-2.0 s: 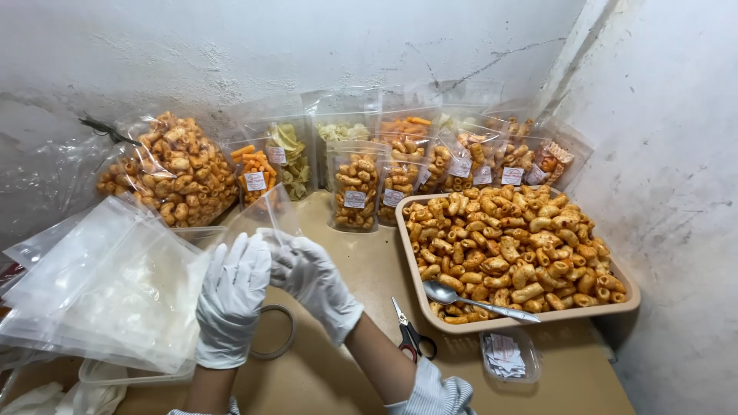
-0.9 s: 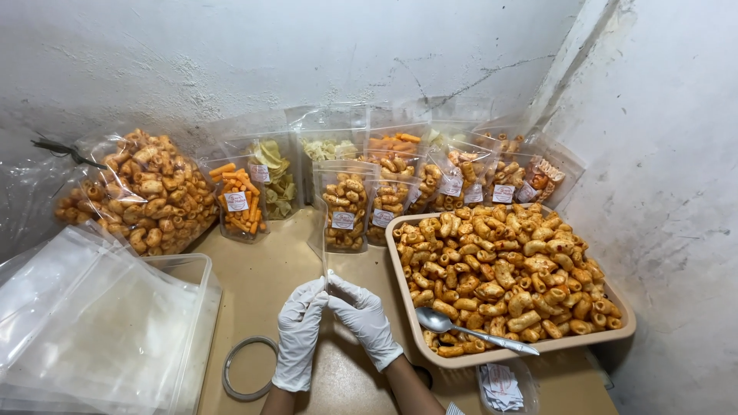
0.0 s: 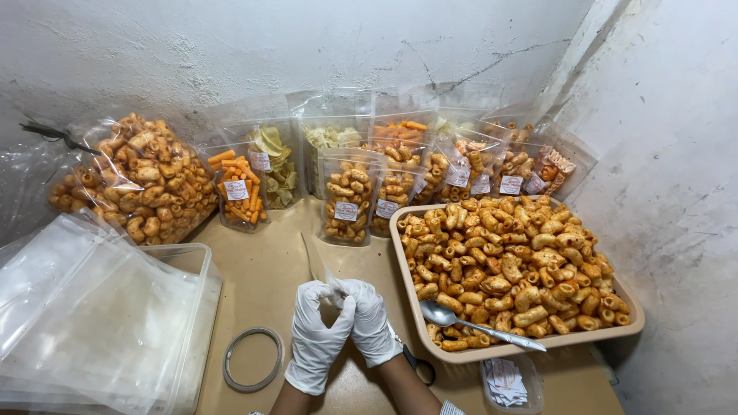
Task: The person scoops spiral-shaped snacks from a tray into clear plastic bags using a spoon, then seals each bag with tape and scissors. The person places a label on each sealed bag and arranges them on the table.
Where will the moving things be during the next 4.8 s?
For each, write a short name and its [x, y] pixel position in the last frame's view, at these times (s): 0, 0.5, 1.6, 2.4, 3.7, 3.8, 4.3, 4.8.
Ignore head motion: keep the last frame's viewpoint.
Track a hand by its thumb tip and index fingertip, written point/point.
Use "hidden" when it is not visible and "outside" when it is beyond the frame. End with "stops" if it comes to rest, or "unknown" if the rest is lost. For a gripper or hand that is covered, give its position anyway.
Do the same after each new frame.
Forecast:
clear plastic zip pouch: [321, 272] [330, 270] [316, 288] [291, 303] [300, 307] [303, 308] [315, 314] [316, 315]
metal spoon: [475, 326] [475, 326] [475, 326] [475, 326] [475, 326] [475, 326] [471, 308] [474, 332]
left hand: [347, 299]/[331, 297] [321, 297]/[316, 275] [362, 348]/[357, 282] [337, 294]/[316, 279] [358, 318]/[330, 263] [363, 325]/[335, 263] [370, 329]/[342, 271] [369, 331]/[342, 270]
right hand: [333, 295]/[333, 283] [333, 299]/[335, 276] [346, 292]/[337, 268] [357, 279]/[339, 271] [519, 339]/[547, 314] [519, 343]/[537, 322] [489, 312]/[479, 286] [487, 343]/[491, 325]

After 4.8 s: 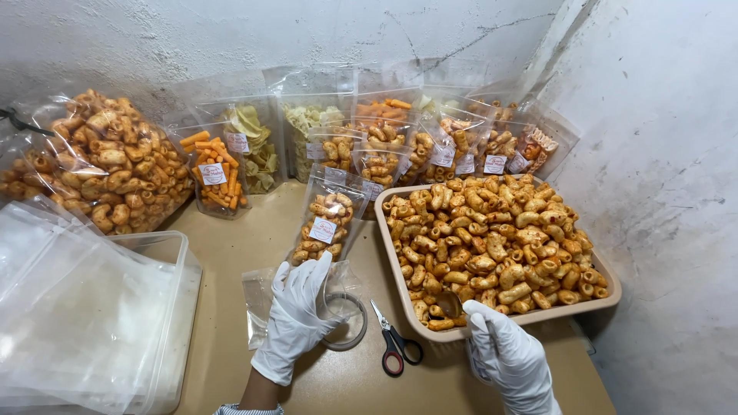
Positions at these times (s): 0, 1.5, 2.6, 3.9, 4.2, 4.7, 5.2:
clear plastic zip pouch: [300, 302] [340, 302] [349, 306] [341, 304] stops
metal spoon: [461, 314] [399, 306] [392, 289] [456, 312] [466, 307] [483, 301] [426, 305]
left hand: [355, 316]/[326, 255] [382, 336]/[370, 259] [388, 324]/[379, 267] [381, 327]/[367, 260] [379, 331]/[367, 260] stops
right hand: [474, 324]/[477, 306] [404, 316]/[391, 304] [406, 281]/[429, 315] [465, 311]/[460, 305] [497, 314]/[481, 307] [534, 314]/[514, 305] [471, 311]/[455, 309]

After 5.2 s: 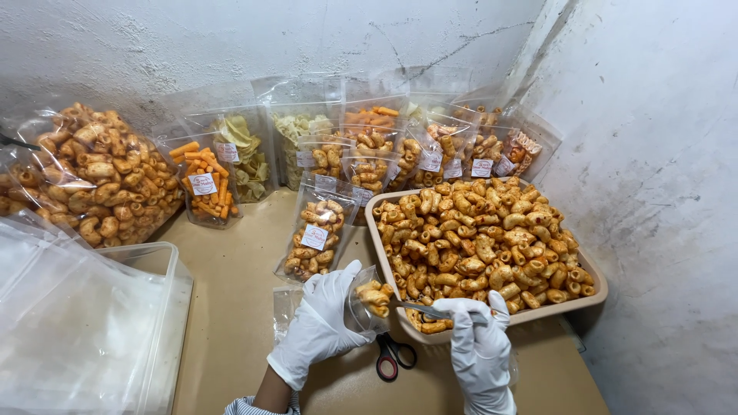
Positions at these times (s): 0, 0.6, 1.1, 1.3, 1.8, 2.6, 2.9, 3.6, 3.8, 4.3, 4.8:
clear plastic zip pouch: [331, 309] [339, 316] [352, 321] [344, 316] [345, 323] [340, 320] [333, 312] stops
metal spoon: [417, 307] [415, 305] [388, 305] [384, 320] [383, 328] [382, 324] [465, 264] [444, 269] [455, 290] [445, 312] [450, 314]
left hand: [376, 337]/[358, 265] [384, 340]/[382, 267] [388, 338]/[380, 278] [376, 334]/[366, 269] [400, 368]/[389, 283] [383, 339]/[376, 276] [368, 330]/[355, 267] stops
right hand: [461, 311]/[445, 309] [458, 281]/[439, 281] [401, 296]/[394, 287] [407, 321]/[393, 312] [382, 346]/[381, 337] [400, 330]/[387, 324] [471, 289]/[472, 282] [473, 279]/[448, 282] [487, 303]/[462, 298] [447, 321]/[446, 308] [470, 321]/[460, 312]

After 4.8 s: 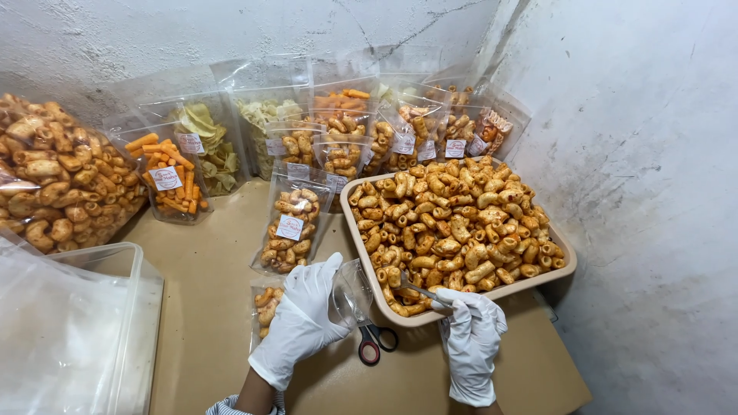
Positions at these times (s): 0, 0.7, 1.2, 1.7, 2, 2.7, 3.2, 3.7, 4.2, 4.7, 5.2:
clear plastic zip pouch: [311, 304] [312, 304] [316, 305] [326, 317] [323, 311] [314, 306] stops
metal spoon: [429, 294] [450, 285] [364, 318] [372, 294] [374, 287] [417, 283] [415, 288] [419, 294] [369, 312] [442, 293] [436, 295]
left hand: [351, 318]/[337, 257] [353, 321]/[336, 255] [354, 316]/[337, 255] [362, 332]/[362, 267] [365, 316]/[349, 269] [357, 324]/[339, 256] stops
right hand: [448, 299]/[438, 291] [495, 297]/[481, 288] [376, 322]/[363, 314] [406, 267]/[386, 274] [411, 270]/[394, 264] [438, 296]/[430, 296] [457, 301]/[442, 292] [471, 311]/[451, 298] [400, 326]/[381, 317] [477, 270]/[458, 279] [455, 295]/[445, 291]

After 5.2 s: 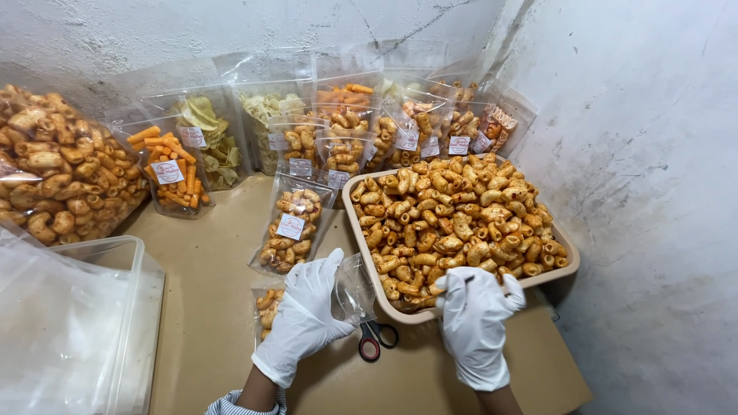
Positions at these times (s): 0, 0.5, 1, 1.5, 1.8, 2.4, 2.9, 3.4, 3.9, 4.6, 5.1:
clear plastic zip pouch: [315, 302] [314, 302] [314, 301] [313, 302] [324, 305] [335, 315] [316, 303] stops
metal spoon: [436, 294] [413, 299] [422, 297] [439, 307] [393, 311] [386, 294] [415, 283] [427, 282] [418, 292] [418, 301] [442, 300]
left hand: [358, 326]/[338, 253] [358, 326]/[338, 253] [358, 327]/[338, 253] [357, 326]/[337, 251] [371, 333]/[351, 257] [374, 344]/[371, 267] [355, 324]/[336, 255] [363, 330]/[346, 256] [367, 330]/[344, 255] stops
right hand: [455, 294]/[445, 290] [428, 310]/[433, 307] [450, 310]/[443, 303] [491, 317]/[474, 304] [412, 310]/[399, 297] [416, 267]/[396, 273] [473, 258]/[461, 255] [438, 285]/[440, 278] [431, 308]/[437, 303] [448, 325]/[450, 320] [494, 315]/[475, 304]

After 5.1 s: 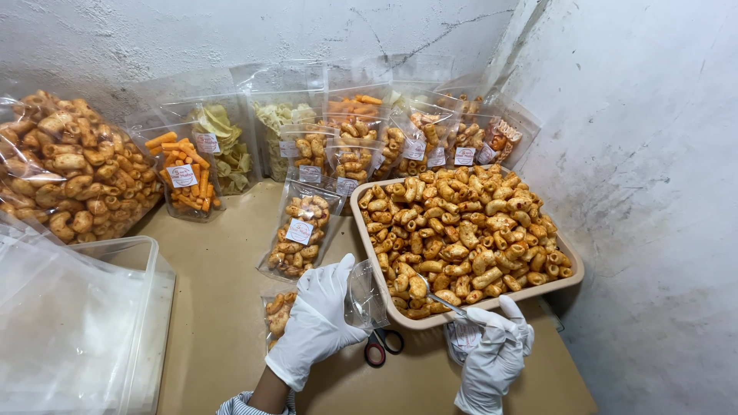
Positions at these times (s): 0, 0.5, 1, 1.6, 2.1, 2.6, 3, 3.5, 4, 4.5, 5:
clear plastic zip pouch: [324, 308] [327, 308] [336, 320] [326, 312] [327, 313] [329, 312] [329, 312] [327, 308] [328, 308] [339, 316] [336, 313]
metal spoon: [447, 304] [396, 307] [396, 294] [446, 284] [413, 302] [406, 284] [409, 288] [429, 288] [414, 307] [411, 297] [416, 293]
left hand: [370, 332]/[348, 257] [369, 327]/[351, 257] [386, 348]/[385, 295] [360, 340]/[351, 261] [369, 344]/[353, 261] [368, 347]/[355, 263] [367, 346]/[354, 262] [366, 341]/[349, 260] [372, 334]/[348, 257] [376, 341]/[375, 274] [371, 342]/[362, 267]
right hand: [498, 320]/[480, 310] [428, 316]/[416, 307] [443, 260]/[419, 268] [501, 270]/[480, 263] [423, 307]/[425, 309] [416, 306]/[415, 296] [420, 304]/[418, 293] [452, 301]/[447, 288] [447, 316]/[434, 302] [467, 269]/[439, 276] [469, 268]/[441, 266]

